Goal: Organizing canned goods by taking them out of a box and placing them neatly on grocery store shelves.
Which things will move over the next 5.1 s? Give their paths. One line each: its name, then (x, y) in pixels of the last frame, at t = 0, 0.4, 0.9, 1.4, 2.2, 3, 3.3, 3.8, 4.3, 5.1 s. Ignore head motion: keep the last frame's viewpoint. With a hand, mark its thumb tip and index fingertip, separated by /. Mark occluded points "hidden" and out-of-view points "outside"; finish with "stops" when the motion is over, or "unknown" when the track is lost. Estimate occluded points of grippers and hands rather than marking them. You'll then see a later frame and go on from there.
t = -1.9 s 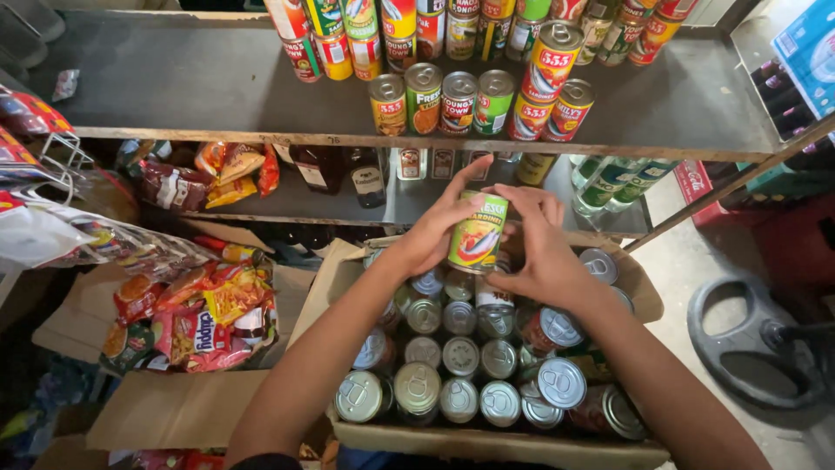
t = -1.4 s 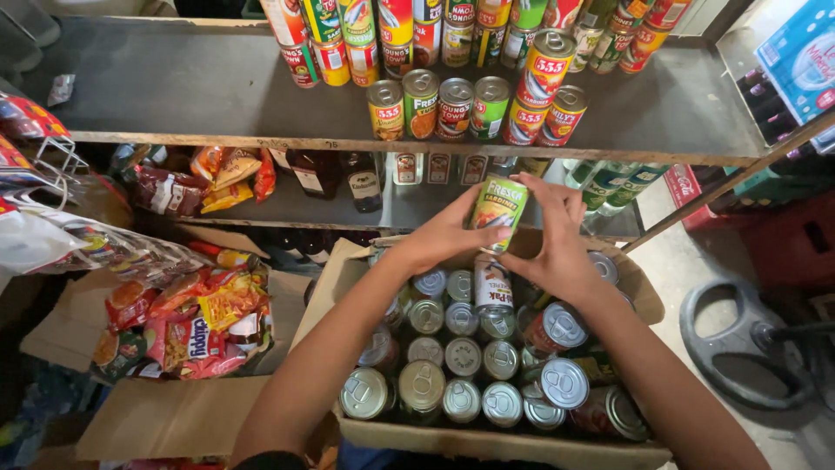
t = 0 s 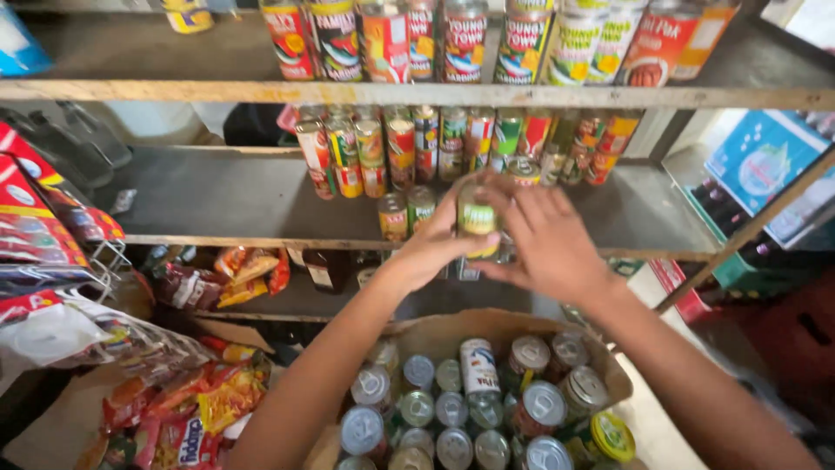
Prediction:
green Fresca sardines can: (478, 222) (494, 53) (481, 44) (357, 46) outside outside outside outside hidden hidden
green Fresca sardines can: hidden hidden hidden hidden (245, 20) (221, 43) (205, 45) (205, 43) hidden hidden
white Uni-Pak mackerel can: (479, 369) (479, 369) (479, 369) (479, 369) (479, 369) (479, 369) (479, 369) (479, 369) (479, 369) (454, 375)
left hand: (495, 240)/(488, 171) (462, 119)/(450, 47) (418, 112)/(422, 59) (305, 103)/(257, 50) (263, 30)/outside (226, 41)/(204, 15) (218, 39)/(218, 14) (220, 40)/(218, 13) (400, 265)/(401, 221) (447, 404)/(472, 366)
right hand: (476, 264)/(489, 189) (481, 102)/outside (470, 96)/outside (359, 112)/outside (329, 68)/outside (225, 20)/outside (192, 9)/outside outside (366, 267)/(332, 225) (455, 400)/(436, 329)

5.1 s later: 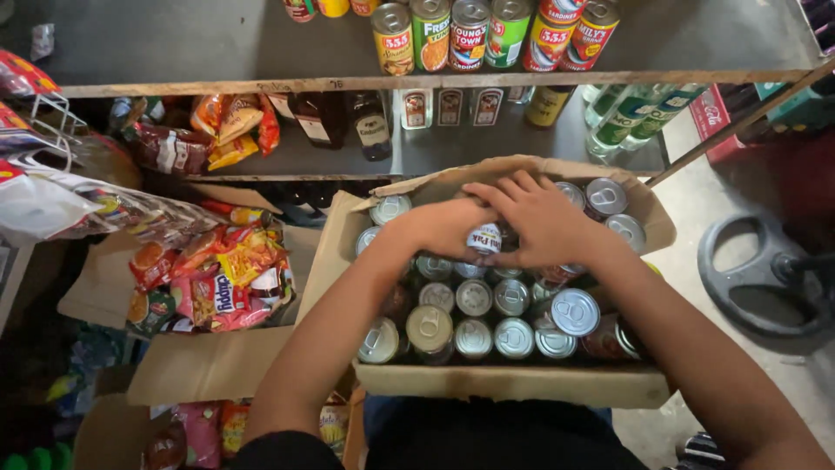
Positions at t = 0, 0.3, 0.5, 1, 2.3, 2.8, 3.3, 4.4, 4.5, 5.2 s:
white Uni-Pak mackerel can: (487, 238) (494, 233) (498, 226) (505, 194) (494, 187) outside outside hidden hidden hidden
left hand: (477, 267)/(505, 226) (501, 233)/(514, 207) (502, 188)/(515, 165) (505, 215)/(507, 169) (502, 189)/(509, 124) (717, 75)/outside outside (514, 224)/(542, 190) (497, 251)/(517, 207) (451, 251)/(465, 232)
right hand: (489, 267)/(467, 188) (490, 278)/(474, 170) (485, 274)/(480, 164) (489, 223)/(515, 145) (496, 229)/(507, 152) (645, 112)/outside unknown

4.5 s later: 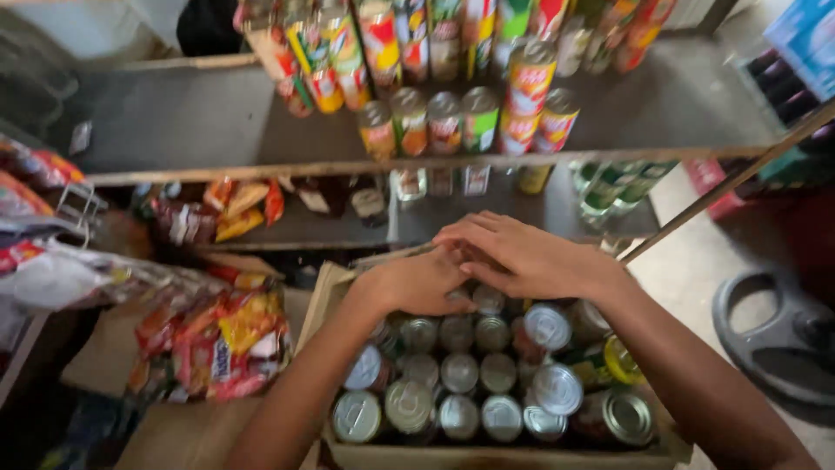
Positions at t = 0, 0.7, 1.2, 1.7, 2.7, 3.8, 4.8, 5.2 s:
black Family's Brand sardines can: hidden hidden hidden (444, 301) (455, 256) (409, 43) outside outside
left hand: (469, 316)/(488, 274) (436, 315)/(450, 296) (441, 297)/(438, 302) (442, 272)/(448, 263) (438, 237)/(449, 209) (424, 100)/outside outside outside
right hand: (465, 275)/(437, 241) (450, 292)/(432, 276) (449, 277)/(444, 269) (451, 250)/(445, 239) (467, 267)/(448, 214) (431, 128)/outside outside outside

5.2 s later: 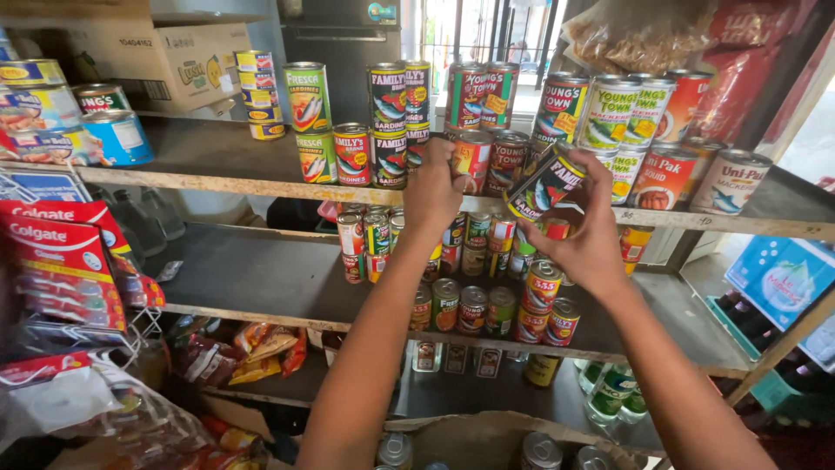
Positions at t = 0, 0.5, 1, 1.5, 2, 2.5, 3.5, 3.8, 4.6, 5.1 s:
black Family's Brand sardines can: (545, 183) (543, 190) (434, 141) (414, 153) (426, 159) stops
red can with silver pull-tab lid: outside outside outside outside outside outside outside outside (518, 463) outside
left hand: (470, 179)/(447, 149) (466, 165)/(449, 137) (408, 183)/(394, 168) (381, 188)/(370, 185) (496, 391)/(514, 345) outside (510, 460)/(515, 433) outside/(515, 448) outside/(543, 423) outside
right hand: (522, 222)/(574, 150) (527, 235)/(566, 161) (428, 171)/(439, 100) (421, 182)/(416, 125) (471, 396)/(444, 326) (528, 452)/(490, 426) outside outside/(554, 452) outside/(538, 452) outside/(565, 457)

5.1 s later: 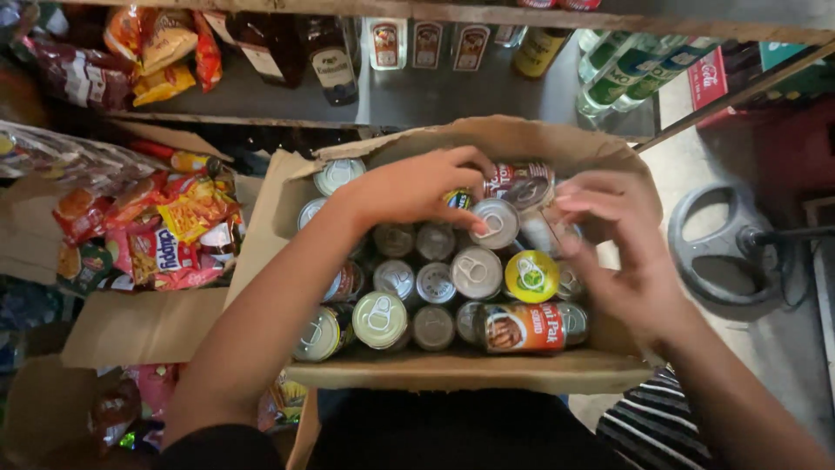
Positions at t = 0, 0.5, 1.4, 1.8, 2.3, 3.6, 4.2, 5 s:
white and green Young's Town mackerel can: (532, 196) (525, 209) (505, 142) (498, 160) (501, 147) hidden hidden hidden
dark green Young's Town sardines can: (458, 198) (457, 201) (453, 226) (453, 226) (453, 226) (453, 226) (453, 226) (442, 219)
left hand: (479, 232)/(485, 200) (475, 243)/(496, 159) (500, 191)/(493, 140) (510, 201)/(521, 145) (502, 184)/(500, 139) unknown
right hand: (563, 250)/(570, 197) (534, 231)/(534, 197) (490, 214)/(542, 78) (492, 212)/(522, 101) (498, 205)/(525, 92) unknown

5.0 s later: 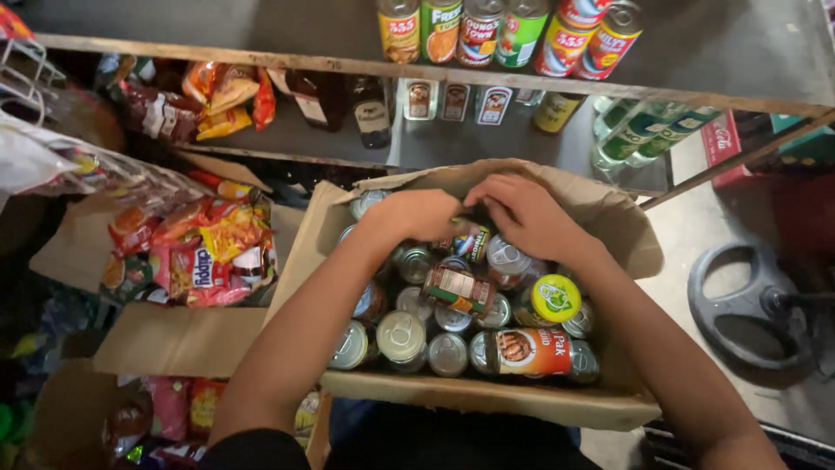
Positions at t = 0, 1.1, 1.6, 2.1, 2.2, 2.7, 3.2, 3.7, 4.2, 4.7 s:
dark green Young's Town sardines can: (466, 240) (488, 215) (492, 171) outside outside outside outside hidden hidden hidden
dark red Young's Town can: (551, 233) (551, 233) (551, 233) (551, 233) (551, 233) (551, 233) (551, 233) (551, 233) (526, 234) (506, 235)
red can with silver pull-tab lid: (508, 258) (508, 258) (508, 258) (508, 258) (508, 258) (508, 258) (508, 258) (508, 258) (502, 261) (468, 260)
left hand: (471, 234)/(464, 226) (492, 230)/(494, 180) (492, 155)/(489, 123) outside outside outside outside (569, 174)/(600, 92) (496, 251)/(502, 246) (446, 238)/(466, 241)
right hand: (487, 201)/(472, 198) (495, 201)/(483, 195) (494, 214)/(481, 167) outside outside unknown

